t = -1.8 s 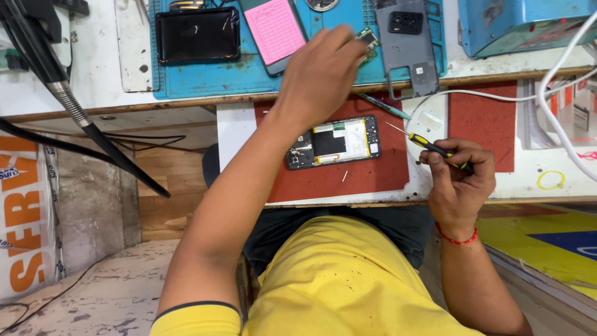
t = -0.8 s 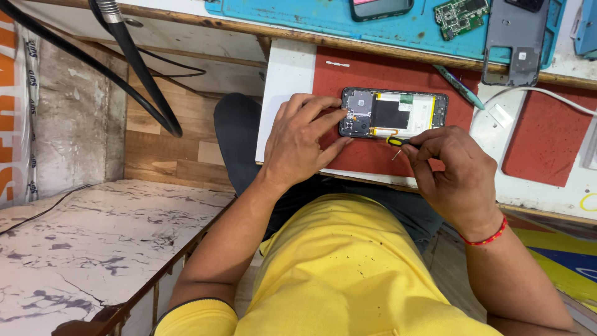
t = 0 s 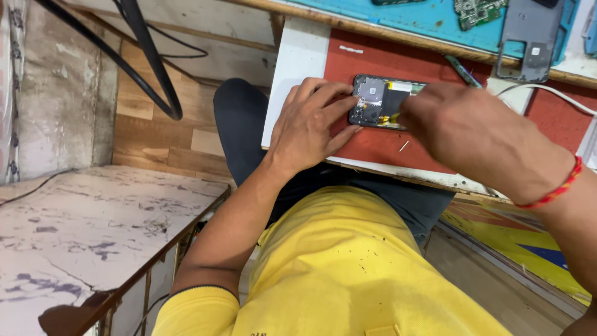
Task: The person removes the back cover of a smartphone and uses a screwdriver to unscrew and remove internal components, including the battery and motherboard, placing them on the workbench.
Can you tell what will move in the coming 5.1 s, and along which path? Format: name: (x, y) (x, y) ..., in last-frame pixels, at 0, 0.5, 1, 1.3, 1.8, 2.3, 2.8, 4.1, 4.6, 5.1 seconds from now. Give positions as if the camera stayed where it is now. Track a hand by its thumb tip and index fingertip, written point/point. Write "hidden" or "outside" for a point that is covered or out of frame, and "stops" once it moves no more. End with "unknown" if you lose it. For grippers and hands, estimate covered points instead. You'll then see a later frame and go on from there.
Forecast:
yellow and black screwdriver: (396, 119) (390, 120) (394, 123) (394, 118) (411, 111) (463, 113) (477, 116) (465, 145) stops
left hand: (355, 131)/(356, 98) (357, 130)/(356, 101) (358, 132)/(358, 103) (362, 130)/(367, 119) (369, 125)/(371, 122) (373, 116)/(368, 117) (370, 110)/(367, 114) (378, 126)/(369, 125) (374, 121)/(368, 121) (378, 117)/(376, 117)
right hand: (414, 128)/(415, 111) (411, 123)/(412, 109) (414, 126)/(416, 108) (411, 121)/(414, 103) (416, 121)/(418, 105) (459, 120)/(483, 102) (473, 118)/(500, 105) (472, 153)/(493, 158) (469, 155)/(489, 159) (467, 155)/(489, 159)

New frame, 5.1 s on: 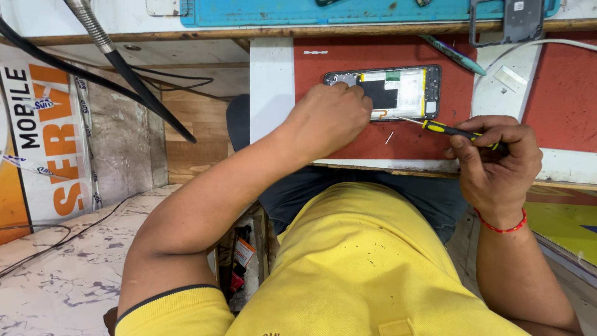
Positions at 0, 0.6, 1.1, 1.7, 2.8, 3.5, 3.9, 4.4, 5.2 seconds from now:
yellow and black screwdriver: (453, 132) (461, 127) (459, 126) (367, 121) (341, 117) (343, 118) (336, 116) (334, 115) (383, 101)
left hand: (354, 113)/(352, 113) (431, 33)/(426, 25) unknown
right hand: (459, 139)/(483, 140) (469, 135)/(495, 141) (461, 132)/(487, 136) (367, 125)/(382, 124) (362, 139)/(350, 122) (351, 127)/(350, 108) (347, 120)/(354, 103) (348, 120)/(348, 99) (402, 109)/(404, 95)

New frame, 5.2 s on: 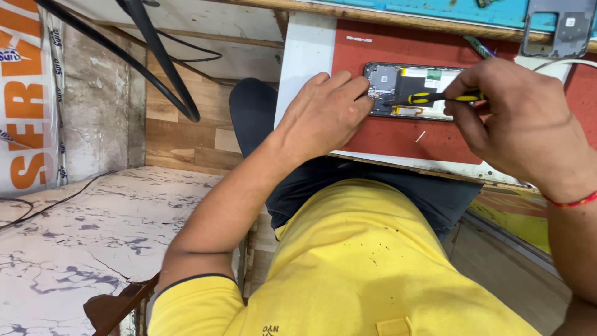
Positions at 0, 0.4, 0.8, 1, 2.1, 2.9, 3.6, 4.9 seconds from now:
yellow and black screwdriver: (436, 97) (483, 107) (491, 110) (495, 112) (521, 115) (399, 101) (363, 92) (361, 85)
right hand: (454, 107)/(461, 93) (499, 112)/(513, 104) (503, 116)/(522, 113) (505, 119)/(524, 116) (517, 125)/(545, 125) (401, 104)/(409, 96) (379, 91)/(382, 75) (376, 85)/(370, 66)

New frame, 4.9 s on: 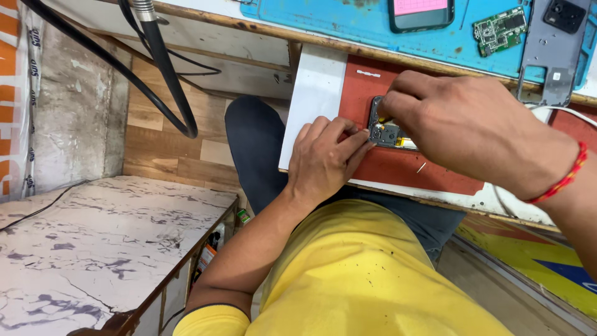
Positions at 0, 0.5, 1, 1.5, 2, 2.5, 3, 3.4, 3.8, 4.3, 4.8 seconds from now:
yellow and black screwdriver: (383, 119) (383, 125) (462, 127) (489, 145) (498, 156) (528, 161) (527, 164) (489, 142) (432, 132) (417, 135) (410, 130)
left hand: (370, 146)/(368, 133) (364, 139)/(363, 127) (362, 122)/(360, 125) (366, 121)/(362, 121) (368, 120)/(366, 115) (496, 65)/(504, 54) (506, 55)/(519, 40) (381, 138)/(373, 115) (372, 154)/(367, 131) stops
right hand: (400, 120)/(394, 101) (409, 130)/(401, 114) (466, 133)/(484, 128) (491, 147)/(515, 145) (498, 147)/(526, 145) (533, 153)/(565, 168) (535, 162)/(577, 171) (478, 119)/(549, 105) (415, 102)/(479, 106) (385, 105)/(444, 113) (406, 136)/(417, 120)

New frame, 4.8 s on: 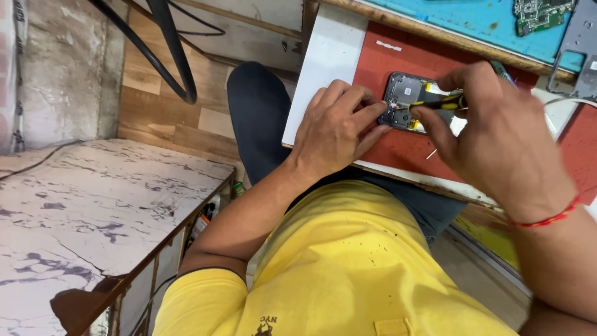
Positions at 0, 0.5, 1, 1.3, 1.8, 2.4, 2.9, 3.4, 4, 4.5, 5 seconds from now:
yellow and black screwdriver: (435, 105) (420, 99) (427, 94) (428, 95) (433, 96) (447, 101) (434, 112) (412, 111) (401, 106) (403, 109) (404, 111)
left hand: (386, 131)/(385, 106) (385, 130)/(384, 106) (385, 129)/(385, 104) (386, 127)/(386, 103) (388, 128)/(386, 102) (382, 128)/(378, 104) (382, 129)/(377, 105) (387, 129)/(383, 105) (386, 129)/(383, 105) (383, 130)/(379, 104) (384, 132)/(386, 86)
right hand: (429, 111)/(444, 94) (426, 115)/(431, 99) (428, 112)/(433, 92) (431, 107)/(433, 90) (436, 110)/(437, 93) (450, 109)/(462, 99) (439, 121)/(449, 111) (432, 132)/(427, 118) (405, 115)/(418, 90) (414, 118)/(420, 99) (427, 121)/(422, 96)

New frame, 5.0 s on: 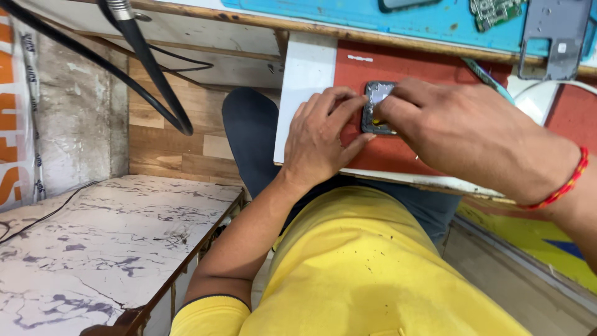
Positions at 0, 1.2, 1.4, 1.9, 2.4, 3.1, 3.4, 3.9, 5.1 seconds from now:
opened black smartphone: (378, 106) (422, 102) (421, 107) (407, 126) (419, 105) (404, 113) (421, 120) (433, 115) (460, 116)
yellow and black screwdriver: (378, 119) (556, 145) stops
left hand: (370, 138)/(364, 96) (365, 129)/(384, 66) (358, 126)/(339, 54) (333, 72)/(369, 50) (343, 68)/(383, 54) (401, 126)/(421, 88) (414, 137)/(420, 72) (421, 141)/(433, 71) (431, 154)/(456, 74)
right hand: (405, 125)/(397, 102) (431, 113)/(436, 81) (434, 116)/(438, 99) (413, 146)/(410, 143) (436, 118)/(443, 102) (453, 106)/(495, 83) (435, 98)/(488, 82) (438, 105)/(503, 86) (472, 109)/(539, 96)

